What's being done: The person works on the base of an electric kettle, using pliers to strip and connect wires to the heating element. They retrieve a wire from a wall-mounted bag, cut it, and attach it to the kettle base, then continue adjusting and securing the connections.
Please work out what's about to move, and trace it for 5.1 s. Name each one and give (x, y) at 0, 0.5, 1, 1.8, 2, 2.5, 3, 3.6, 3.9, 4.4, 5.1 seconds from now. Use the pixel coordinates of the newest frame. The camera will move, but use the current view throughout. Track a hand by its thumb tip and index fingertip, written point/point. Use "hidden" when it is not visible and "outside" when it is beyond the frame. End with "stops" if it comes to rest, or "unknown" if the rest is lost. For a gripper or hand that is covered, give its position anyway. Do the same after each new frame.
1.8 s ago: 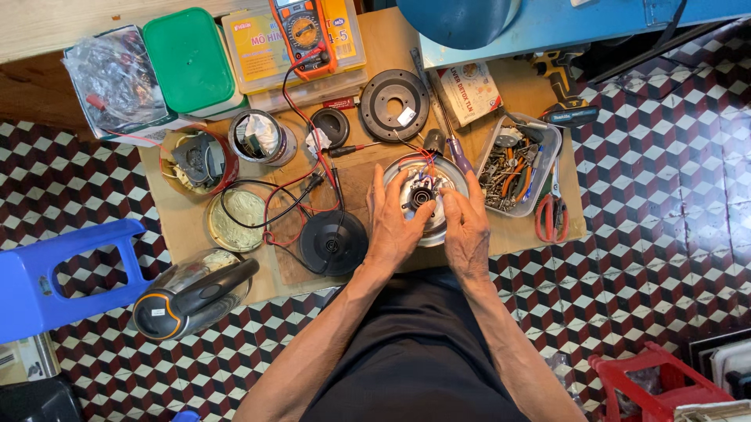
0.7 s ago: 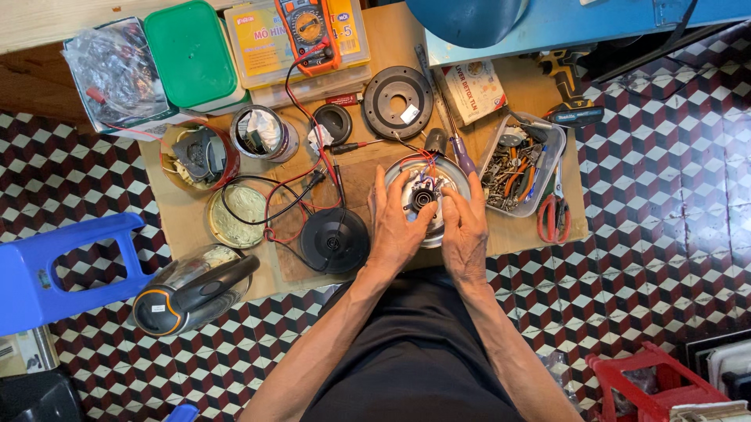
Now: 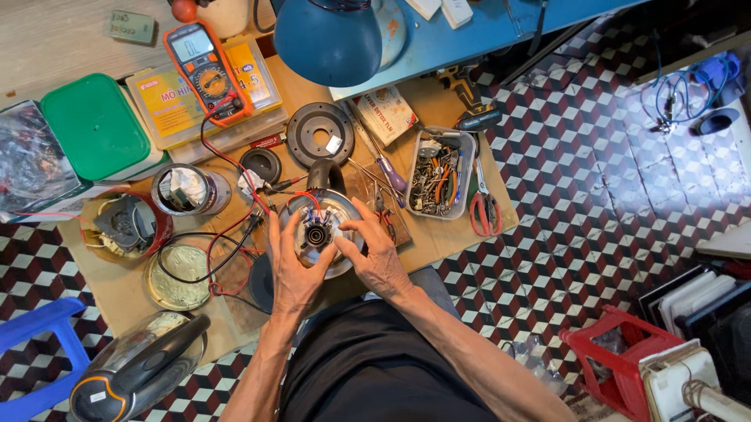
red and black needle-nose pliers: (383, 216) (383, 216) (364, 211) (350, 265) (340, 259) (336, 252) (336, 249) (331, 252) (330, 251) (333, 264) (337, 277)
left hand: (335, 247)/(295, 210) (362, 252)/(293, 220) (359, 259)/(286, 227) (352, 258)/(283, 224) (353, 256)/(289, 223) stops
right hand: (339, 241)/(342, 225) (382, 223)/(392, 214) (360, 223)/(376, 209) (377, 238)/(401, 246) (366, 234)/(390, 238) (360, 221)/(379, 231) (361, 216)/(378, 228) (360, 220)/(382, 228) (359, 220)/(380, 225) (363, 234)/(383, 240) (365, 250)/(373, 263)

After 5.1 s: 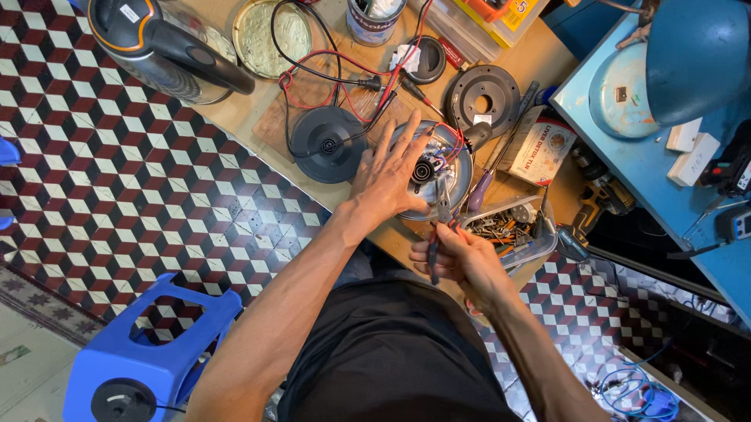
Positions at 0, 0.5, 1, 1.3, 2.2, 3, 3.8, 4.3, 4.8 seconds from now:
red and black needle-nose pliers: (445, 216) (471, 200) (470, 199) (474, 198) (449, 214) (478, 198) (480, 198) (454, 214) (435, 216)
right hand: (444, 224)/(429, 237) (475, 206)/(473, 227) (475, 203)/(471, 224) (475, 203)/(479, 225) (449, 224)/(436, 236) (483, 204)/(488, 232) (479, 207)/(492, 230) (450, 221)/(445, 239) (432, 218)/(418, 229)

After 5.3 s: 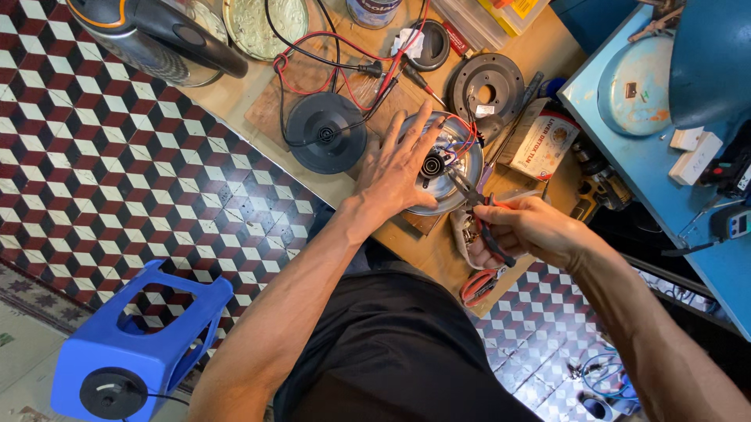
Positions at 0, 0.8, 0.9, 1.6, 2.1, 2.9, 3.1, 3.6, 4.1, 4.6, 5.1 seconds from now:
red and black needle-nose pliers: (478, 200) (477, 199) (469, 203) (439, 210) (452, 208) (466, 202) (470, 202) (477, 198) (475, 200) (450, 208) (446, 207)
right hand: (480, 205)/(474, 230) (476, 207)/(482, 234) (467, 211)/(466, 235) (435, 211)/(420, 225) (457, 215)/(441, 230) (473, 208)/(462, 225) (475, 208)/(469, 230) (481, 205)/(476, 228) (475, 207)/(475, 232) (448, 214)/(435, 229) (443, 214)/(426, 228)

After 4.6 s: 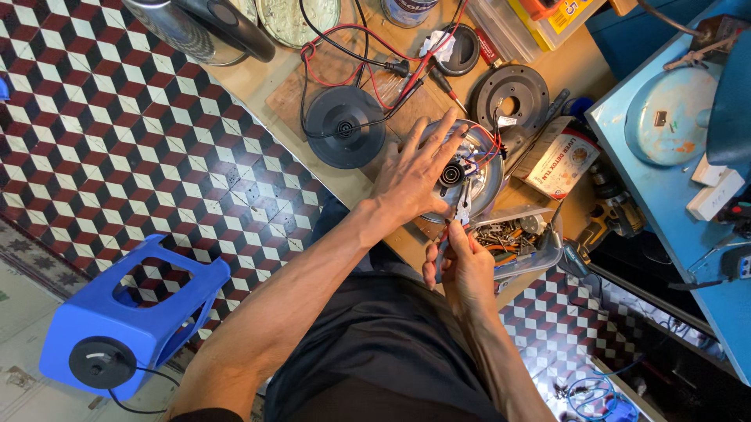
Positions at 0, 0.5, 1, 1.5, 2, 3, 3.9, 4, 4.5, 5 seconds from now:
red and black needle-nose pliers: (461, 218) (457, 217) (492, 214) (496, 210) (482, 216) (459, 220) (491, 217) stops
right hand: (459, 224)/(443, 237) (453, 223)/(434, 236) (495, 218)/(483, 240) (499, 214)/(496, 240) (483, 225)/(477, 247) (457, 224)/(438, 238) (497, 222)/(486, 245) stops

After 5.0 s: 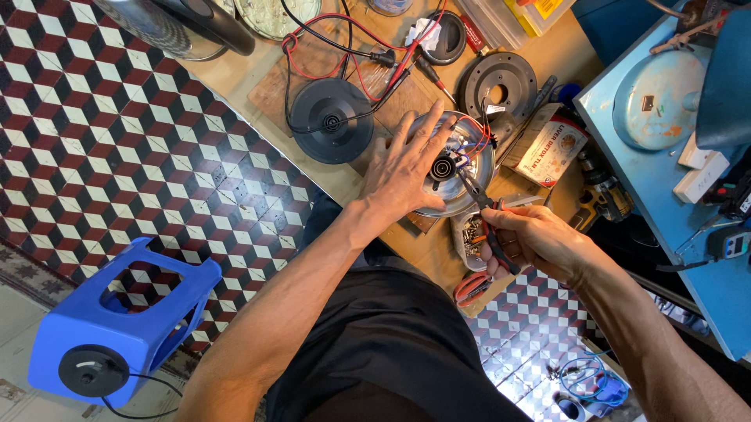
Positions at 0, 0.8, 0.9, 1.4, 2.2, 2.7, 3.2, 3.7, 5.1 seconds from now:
steel kettle with exposed base wiring: (451, 165) (449, 168) (448, 168) (443, 168) (448, 165) (450, 167) (450, 168) (445, 170) (406, 165)
red and black needle-nose pliers: (486, 204) (482, 206) (479, 207) (451, 217) (476, 212) (489, 204) (485, 208) (463, 216) hidden
right hand: (489, 210)/(482, 235) (474, 217)/(483, 240) (470, 218)/(476, 242) (440, 216)/(430, 231) (477, 216)/(463, 236) (489, 205)/(486, 234) (482, 215)/(487, 244) (458, 222)/(453, 243) (485, 197)/(485, 188)

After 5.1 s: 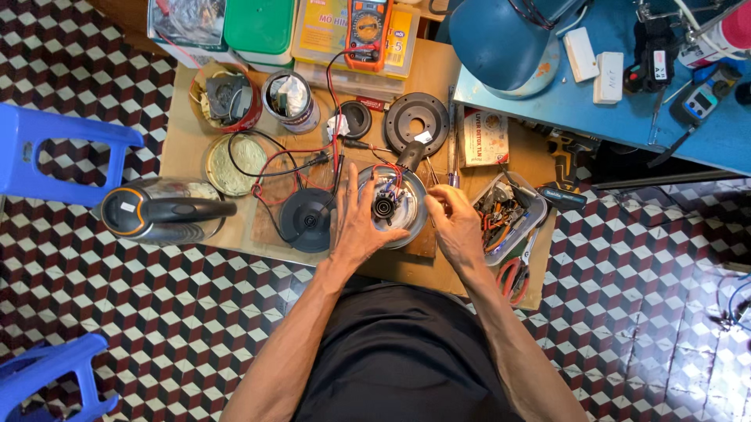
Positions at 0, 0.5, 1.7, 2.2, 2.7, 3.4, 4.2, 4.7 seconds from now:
steel kettle with exposed base wiring: (390, 207) (396, 215) (377, 229) stops
red and black needle-nose pliers: hidden (490, 216) (507, 217) (499, 211) (458, 183) (426, 194) stops
left hand: (404, 238)/(372, 175) (401, 218)/(391, 176) (406, 176)/(404, 170) (419, 163)/(424, 163) (422, 164)/(428, 156) (423, 160)/(429, 144) (419, 164)/(428, 156) (417, 167)/(426, 159)
right hand: (432, 200)/(433, 193) (426, 200)/(432, 194) (494, 217)/(502, 223) (493, 206)/(486, 196) (449, 191)/(448, 207) (426, 201)/(406, 212) stops

